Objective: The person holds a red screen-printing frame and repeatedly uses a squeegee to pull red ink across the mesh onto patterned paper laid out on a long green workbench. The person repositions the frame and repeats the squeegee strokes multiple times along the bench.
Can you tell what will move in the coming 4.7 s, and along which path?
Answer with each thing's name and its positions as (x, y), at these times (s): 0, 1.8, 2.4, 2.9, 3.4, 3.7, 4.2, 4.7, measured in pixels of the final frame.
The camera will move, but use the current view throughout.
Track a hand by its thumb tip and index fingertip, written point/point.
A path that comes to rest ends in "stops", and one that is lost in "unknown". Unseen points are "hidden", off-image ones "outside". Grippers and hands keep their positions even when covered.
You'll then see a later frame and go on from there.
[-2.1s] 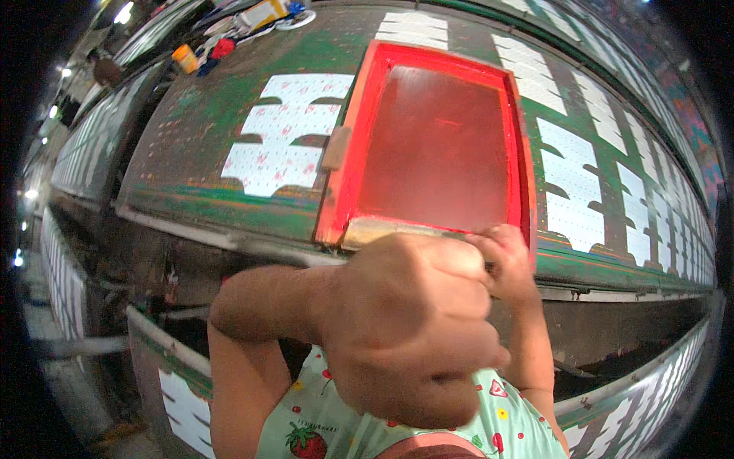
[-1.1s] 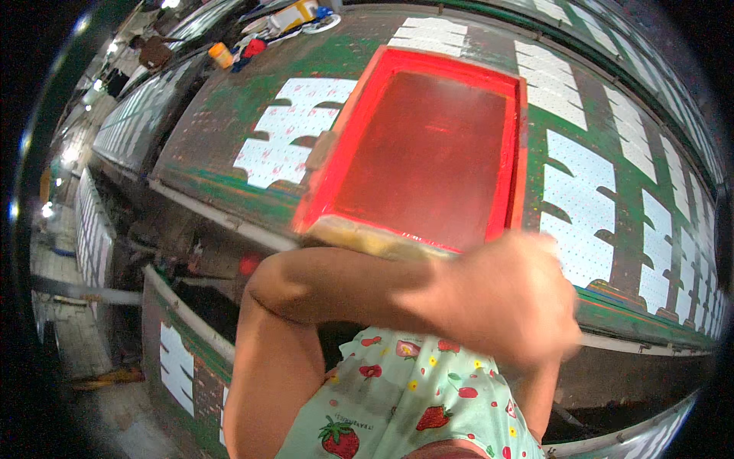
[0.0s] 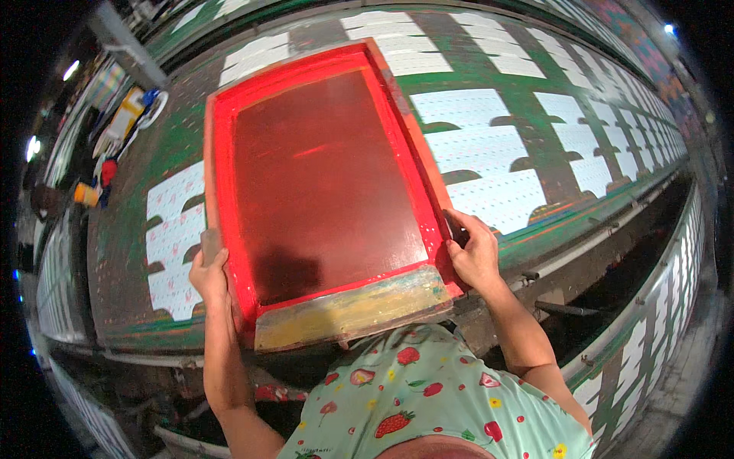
red screen-printing frame: (321, 181) (477, 161) (481, 160) (473, 156) (463, 150) (461, 145) (470, 154) (478, 155)
wooden squeegee: (353, 311) (499, 256) (512, 253) (477, 167) (438, 75) (437, 64) (462, 116) (512, 230)
left hand: (224, 251)/(214, 243) (410, 199)/(393, 194) (403, 194)/(383, 182) (400, 201)/(381, 190) (399, 213)/(377, 201) (399, 216)/(378, 204) (397, 206)/(378, 194) (407, 194)/(379, 185)
right hand: (454, 242)/(452, 210) (543, 264)/(532, 247) (534, 260)/(520, 245) (496, 168)/(484, 156) (449, 74)/(439, 70) (448, 65)/(439, 61) (479, 116)/(470, 113) (526, 232)/(513, 223)

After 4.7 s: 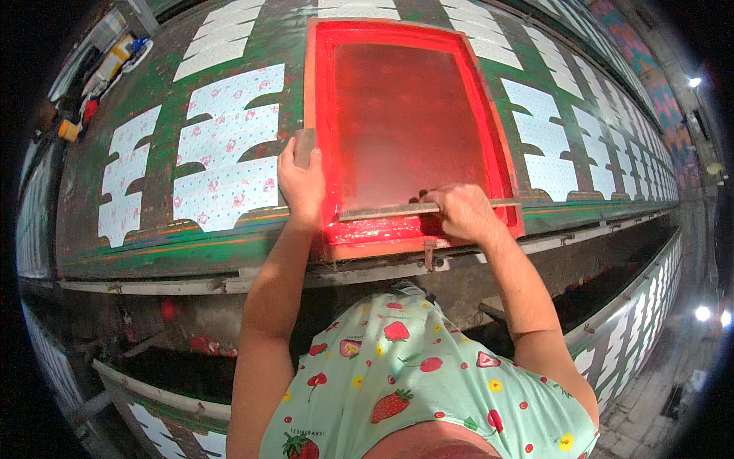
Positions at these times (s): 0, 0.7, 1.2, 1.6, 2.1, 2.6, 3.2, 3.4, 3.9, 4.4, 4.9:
red screen-printing frame: (407, 124) (399, 123) (411, 121) (414, 118) (469, 107) (532, 126) (550, 133) (536, 134) (547, 138) (545, 137) (534, 135)
wooden squeegee: (430, 209) (428, 232) (427, 232) (427, 232) (427, 232) (427, 232) (427, 232) (543, 221) (563, 206) (557, 201) (522, 97)
left hand: (315, 151)/(292, 139) (301, 159)/(288, 155) (300, 166)/(285, 161) (302, 170)/(287, 165) (350, 148)/(332, 141) (465, 156)/(449, 147) (489, 160)/(471, 152) (492, 160)/(472, 152) (503, 151)/(478, 142) (493, 152)/(480, 139) (487, 159)/(473, 147)
right hand: (443, 212)/(429, 199) (500, 219)/(501, 208) (497, 200)/(507, 174) (511, 197)/(509, 175) (544, 184)/(542, 168) (578, 192)/(578, 180) (587, 203)/(590, 192) (573, 234)/(574, 220) (573, 212)/(564, 201) (564, 206)/(557, 192) (532, 99)/(527, 94)

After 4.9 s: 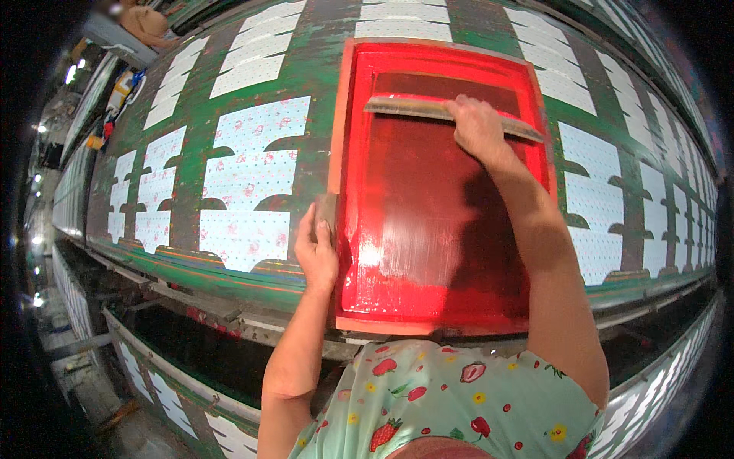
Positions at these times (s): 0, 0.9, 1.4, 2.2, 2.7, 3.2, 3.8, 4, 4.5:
red screen-printing frame: (442, 178) (441, 181) (443, 186) (444, 174) (456, 180) (453, 181) (537, 182) (573, 190) (593, 201)
wooden squeegee: (456, 114) (455, 104) (453, 265) (433, 315) (442, 317) stops
left hand: (321, 222)/(313, 204) (318, 221)/(310, 205) (332, 211)/(314, 194) (332, 210)/(312, 200) (324, 215)/(310, 206) (328, 219)/(313, 210) (409, 210)/(393, 201) (471, 220)/(455, 210) (522, 232)/(507, 221)
right hand: (459, 117)/(451, 109) (462, 109)/(453, 103) (462, 267)/(447, 257) (497, 312)/(502, 296) (530, 274)/(548, 246) (541, 273)/(550, 251) (594, 266)/(603, 245) (612, 268)/(621, 249) (623, 269)/(631, 252)

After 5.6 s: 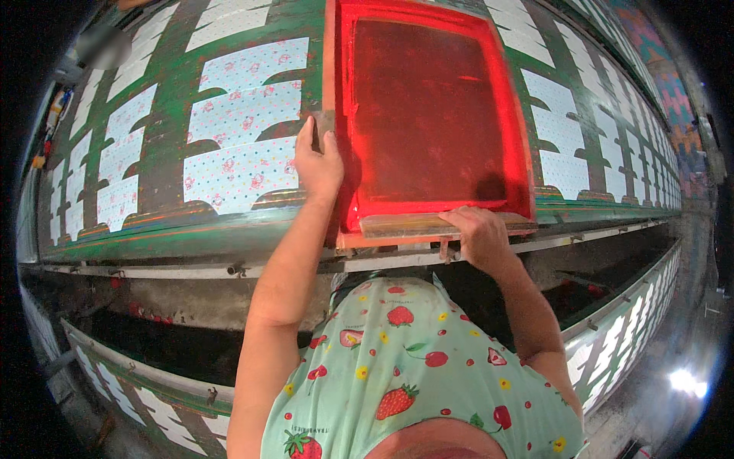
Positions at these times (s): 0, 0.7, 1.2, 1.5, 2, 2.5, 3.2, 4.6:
red screen-printing frame: (427, 110) (423, 108) (419, 101) (419, 106) (425, 113) (429, 117) (437, 111) (537, 124)
wooden squeegee: (447, 224) (429, 67) (426, 18) (428, 31) (444, 155) (442, 227) stops
left hand: (328, 133)/(308, 118) (319, 145)/(302, 132) (316, 153)/(300, 138) (315, 152)/(299, 138) (322, 138)/(305, 124) (333, 137)/(302, 125) (306, 144)/(292, 138) (462, 143)/(447, 134)
right hand: (455, 234)/(447, 215) (433, 70)/(420, 61) (431, 19)/(418, 11) (433, 33)/(423, 27) (451, 157)/(439, 152) (434, 248)/(437, 220) (513, 195)/(524, 173) (580, 190)/(585, 170)

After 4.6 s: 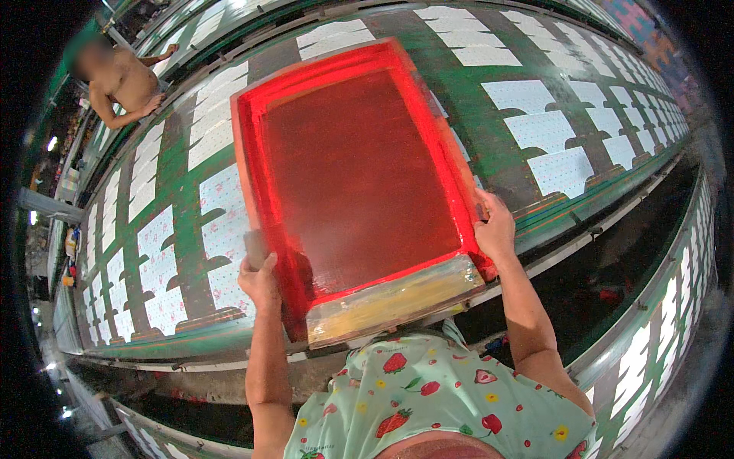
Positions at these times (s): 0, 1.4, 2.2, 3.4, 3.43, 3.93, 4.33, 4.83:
red screen-printing frame: (353, 184) (408, 179) (402, 173) (405, 174) (405, 175) (411, 172) (410, 171) (420, 166)
wooden squeegee: (396, 303) (456, 263) (414, 171) (404, 132) (407, 140) (455, 257) (453, 276) (467, 275)
left hand: (271, 254)/(260, 250) (322, 200)/(308, 198) (308, 201)/(299, 190) (303, 212)/(296, 200) (304, 211)/(296, 200) (307, 196)/(299, 187) (301, 195)/(296, 189) (294, 202)/(289, 218)
right hand: (481, 221)/(478, 190) (464, 267)/(449, 259) (423, 177)/(401, 165) (406, 130)/(396, 129) (411, 141)/(401, 139) (456, 267)/(446, 254) (446, 303)/(445, 272) (523, 231)/(523, 215)

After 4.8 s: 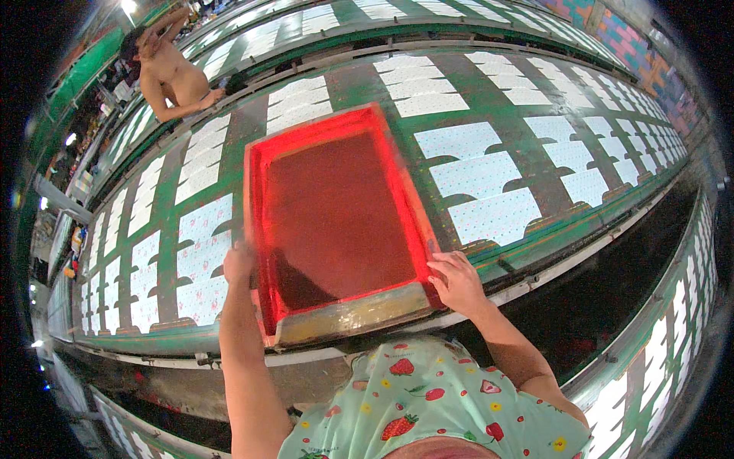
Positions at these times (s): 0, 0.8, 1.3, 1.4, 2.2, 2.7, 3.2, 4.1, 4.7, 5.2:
red screen-printing frame: (335, 218) (338, 217) (383, 195) (403, 187) (479, 175) (475, 183) (479, 183) (473, 180) (466, 176) (472, 183)
wooden squeegee: (356, 317) (356, 317) (356, 317) (356, 317) (356, 317) (514, 268) (523, 252) (463, 159) (439, 109) (460, 147)
left hand: (242, 242)/(241, 255) (235, 246)/(242, 266) (258, 215)/(270, 234) (277, 209)/(289, 228) (380, 197)/(382, 215) (388, 198)/(390, 217) (403, 192)/(398, 203) (397, 201)/(392, 211) (393, 210)/(386, 221) (397, 203)/(392, 215)
right hand: (431, 280)/(430, 265) (434, 256)/(429, 236) (485, 226)/(478, 210) (501, 221)/(495, 205) (557, 214)/(555, 197) (538, 272)/(527, 257) (532, 258)/(519, 249) (471, 157)/(458, 152) (446, 106)/(436, 104) (470, 143)/(463, 142)

